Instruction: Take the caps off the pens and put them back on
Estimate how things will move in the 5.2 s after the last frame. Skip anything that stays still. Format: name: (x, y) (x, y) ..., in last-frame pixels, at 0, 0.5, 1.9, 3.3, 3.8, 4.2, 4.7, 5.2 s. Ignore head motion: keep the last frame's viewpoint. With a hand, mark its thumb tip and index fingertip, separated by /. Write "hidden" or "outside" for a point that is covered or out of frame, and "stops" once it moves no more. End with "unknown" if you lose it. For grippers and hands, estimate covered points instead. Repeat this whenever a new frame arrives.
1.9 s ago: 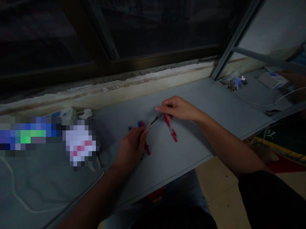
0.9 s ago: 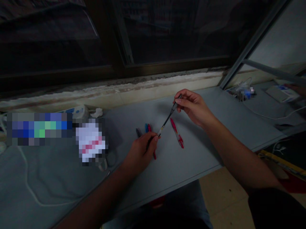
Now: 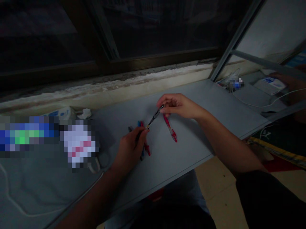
black pen with clear barrel: (150, 123) (150, 122) (159, 131) (158, 134) (154, 132) (155, 131) (158, 129) (162, 131)
left hand: (147, 132)/(148, 134) (147, 131)/(148, 136) (164, 150)/(167, 149) (165, 154)/(166, 146) (159, 151)/(163, 145) (158, 149)/(163, 144) (159, 149)/(165, 146) (161, 152)/(167, 149)
right hand: (159, 113)/(160, 109) (158, 113)/(161, 113) (153, 115)/(163, 119) (150, 118)/(162, 123) (146, 116)/(158, 121) (146, 116)/(156, 121) (148, 115)/(158, 120) (151, 116)/(162, 121)

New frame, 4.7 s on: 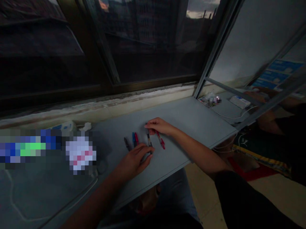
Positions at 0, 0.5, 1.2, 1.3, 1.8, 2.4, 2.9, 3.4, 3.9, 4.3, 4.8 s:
black pen with clear barrel: (149, 138) (151, 139) (151, 140) (150, 141) (150, 140) (155, 139) stops
pinkish-red pen: (137, 140) (137, 140) (137, 140) (137, 140) (137, 140) (137, 140) (145, 136) (146, 137) (145, 137) (142, 135) (143, 135)
left hand: (150, 155)/(154, 152) (151, 157)/(156, 154) (152, 157)/(156, 155) (151, 157)/(155, 155) (151, 156)/(155, 155) (144, 148)/(137, 152) (144, 145)/(143, 147) (143, 144)/(145, 144) (138, 141)/(144, 147) (138, 140)/(142, 142) (140, 142)/(141, 142)
right hand: (141, 127)/(150, 131) (144, 127)/(153, 132) (143, 129)/(152, 134) (142, 129)/(152, 134) (142, 129)/(151, 134) (150, 126)/(158, 128) (141, 132)/(154, 137) (142, 129)/(157, 134) (146, 139)/(150, 134) (147, 132)/(149, 129) (147, 128)/(151, 126)

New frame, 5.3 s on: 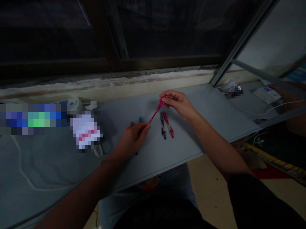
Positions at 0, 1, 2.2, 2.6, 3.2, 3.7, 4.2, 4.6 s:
pinkish-red pen: (152, 119) (151, 121) (158, 124) stops
left hand: (150, 127)/(149, 132) (148, 126)/(149, 129) (157, 139)/(160, 126) (159, 143)/(162, 139) (159, 142)/(159, 142) stops
right hand: (161, 100)/(160, 98) (158, 113)/(161, 114) (155, 108)/(163, 114) (153, 112)/(162, 117) stops

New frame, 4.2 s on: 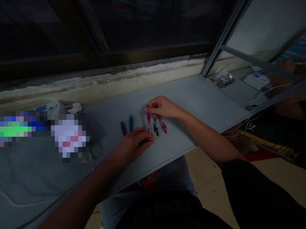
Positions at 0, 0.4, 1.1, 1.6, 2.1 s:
blue pen: (131, 125) (131, 125) (131, 125) (137, 121) (145, 121)
left hand: (152, 141)/(153, 142) (153, 140)/(153, 140) (137, 128)/(131, 131) (139, 129)/(136, 132) (142, 128)/(142, 139)
right hand: (143, 111)/(153, 113) (144, 110)/(153, 114) (150, 109)/(155, 112) (137, 122)/(151, 121) (137, 116)/(155, 121)

